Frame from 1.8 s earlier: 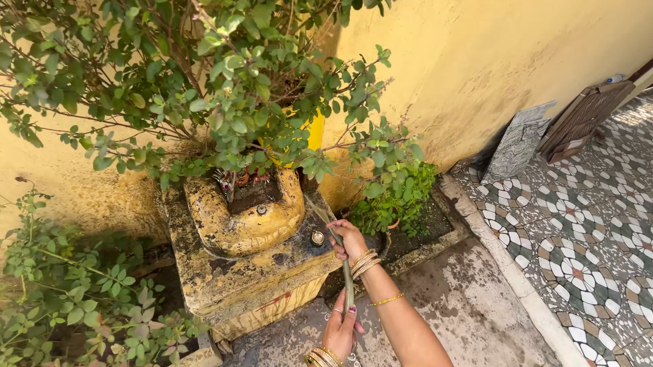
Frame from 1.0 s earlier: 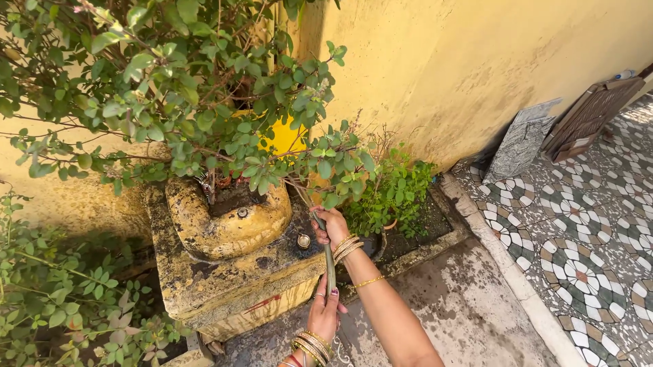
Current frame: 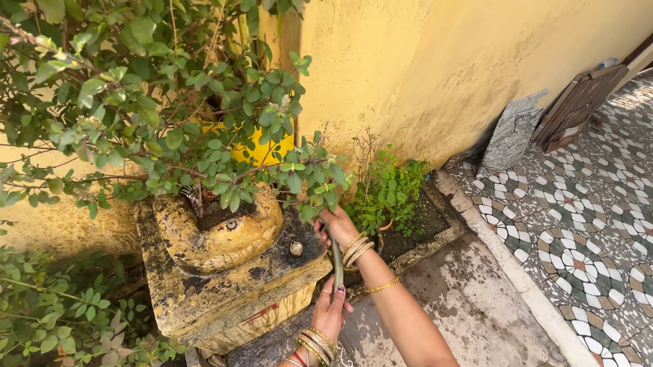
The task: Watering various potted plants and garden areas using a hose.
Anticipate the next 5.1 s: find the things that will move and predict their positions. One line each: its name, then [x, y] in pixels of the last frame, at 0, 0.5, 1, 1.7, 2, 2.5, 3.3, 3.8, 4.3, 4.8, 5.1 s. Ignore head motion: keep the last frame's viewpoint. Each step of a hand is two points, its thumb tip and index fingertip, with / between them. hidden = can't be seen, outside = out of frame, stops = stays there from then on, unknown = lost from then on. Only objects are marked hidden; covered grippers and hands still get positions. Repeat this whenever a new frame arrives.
green garden hose: [338, 266] [342, 261] [358, 302] [340, 336] [296, 351] [259, 360] outside outside outside outside outside
left hand: [341, 288]/[338, 275] [347, 276]/[358, 279] [360, 325]/[368, 332] [345, 360]/[353, 366] outside outside outside outside outside outside outside
right hand: [323, 211]/[318, 213] [323, 200]/[317, 193] [343, 251]/[338, 249] [324, 278]/[318, 276] [266, 297]/[259, 294] [220, 308]/[216, 308] [281, 365]/[278, 359] outside outside outside outside

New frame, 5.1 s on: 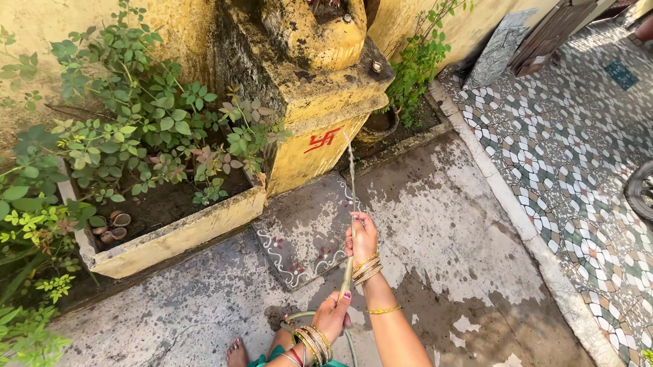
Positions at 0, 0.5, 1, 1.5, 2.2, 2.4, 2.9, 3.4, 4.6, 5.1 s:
green garden hose: [347, 276] [347, 289] [334, 326] [360, 331] [359, 339] [356, 328] [355, 326] [311, 277] [227, 210] [197, 221]
left hand: [348, 293]/[350, 304] [347, 304]/[353, 317] [348, 339]/[343, 349] [368, 349]/[364, 351] [373, 361]/[368, 362] [367, 349]/[362, 350] [365, 346]/[360, 347] [322, 292]/[327, 299] outside unknown
right hand: [356, 219]/[352, 215] [348, 234]/[344, 230] [315, 281]/[310, 279] [370, 278]/[368, 275] [343, 290]/[339, 289] [354, 274]/[351, 271] [352, 263]/[348, 259] [303, 211]/[299, 205] [205, 147]/[198, 144] [164, 167]/[155, 167]

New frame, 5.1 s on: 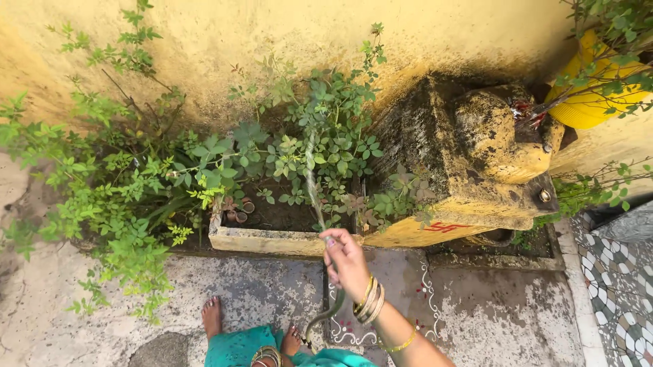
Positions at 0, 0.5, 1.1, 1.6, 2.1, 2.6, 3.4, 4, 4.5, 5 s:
green garden hose: [337, 304] [282, 301] [264, 303] [269, 307] [252, 289] [266, 285] [265, 284] [277, 283] [273, 279] [291, 265]
right hand: [332, 240]/[325, 235] [283, 248]/[278, 244] [258, 261]/[252, 257] [258, 257]/[252, 254] [241, 244]/[235, 242] [271, 230]/[266, 226] [265, 232]/[259, 228] [281, 230]/[276, 226] [285, 224]/[281, 219] [313, 212]/[311, 205]

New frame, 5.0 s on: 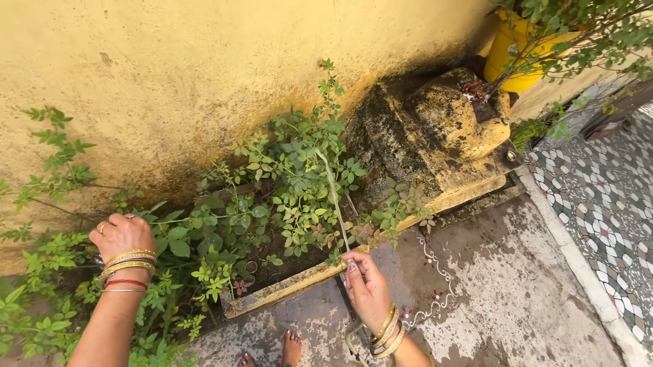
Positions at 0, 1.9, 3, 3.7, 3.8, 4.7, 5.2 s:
green garden hose: [357, 326] [359, 306] [362, 338] [360, 337] [358, 337] [366, 328] [354, 361]
left hand: [131, 223]/[124, 229] outside/[435, 351] [291, 226]/[289, 224] [287, 210]/[292, 206] [287, 209]/[292, 205] [359, 340]/[364, 325] outside/[352, 366]
right hand: [351, 267]/[345, 259] [357, 248]/[350, 243] [337, 288]/[328, 283] [349, 283]/[344, 276] [348, 286]/[344, 280] [364, 273]/[360, 267] [326, 308]/[319, 303]

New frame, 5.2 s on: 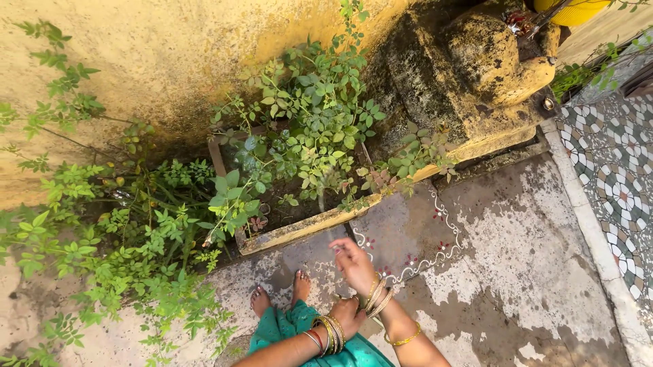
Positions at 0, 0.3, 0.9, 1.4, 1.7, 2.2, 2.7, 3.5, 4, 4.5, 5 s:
green garden hose: [360, 303] [357, 300] [366, 316] [369, 334] [368, 339] [368, 336] [381, 343] [381, 345] [379, 343] [381, 342] [382, 334]
left hand: [364, 311]/[357, 308] [364, 305]/[353, 305] [371, 320]/[364, 317] [371, 336]/[363, 332] [369, 340]/[362, 335] [375, 346]/[366, 341] [384, 355]/[376, 347] [384, 357]/[375, 349] [381, 350]/[373, 343] [380, 348]/[373, 339] [381, 336]/[375, 321]
right hand: [336, 252]/[330, 247] [325, 250]/[319, 247] [335, 270]/[328, 267] [342, 286]/[336, 283] [337, 292]/[330, 290] [344, 287]/[338, 284] [370, 288]/[366, 283] [372, 290]/[368, 285] [379, 291]/[374, 283] [381, 290]/[375, 282] [385, 287]/[379, 279]

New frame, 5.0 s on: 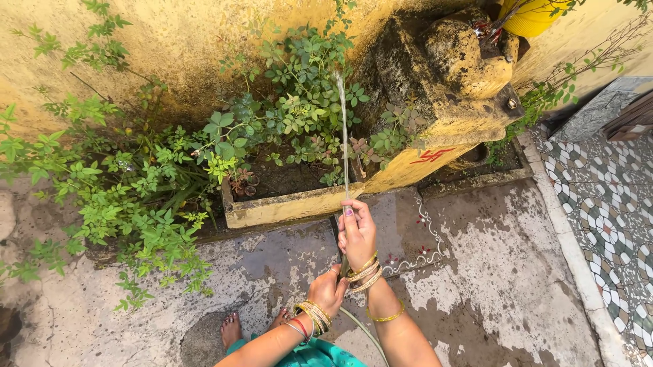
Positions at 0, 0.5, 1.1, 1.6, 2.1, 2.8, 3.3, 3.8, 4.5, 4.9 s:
green garden hose: [344, 267] [344, 279] [343, 285] [345, 287] [346, 288] [332, 291] [321, 305] [258, 346] [229, 322] [220, 289]
left hand: [345, 279]/[341, 267] [345, 295]/[339, 291] [347, 302]/[340, 299] [349, 304]/[341, 302] [351, 306]/[342, 300] [339, 305]/[329, 302] [329, 316]/[320, 312] [279, 359]/[283, 344] [245, 326]/[241, 323] [234, 301]/[230, 300]
right hand: [348, 211]/[344, 205] [344, 223]/[341, 220] [339, 230]/[336, 228] [341, 232]/[338, 229] [341, 234]/[338, 231] [319, 237]/[314, 233] [302, 249]/[297, 246] [224, 311]/[219, 306] [182, 275]/[178, 273] [185, 238]/[182, 237]

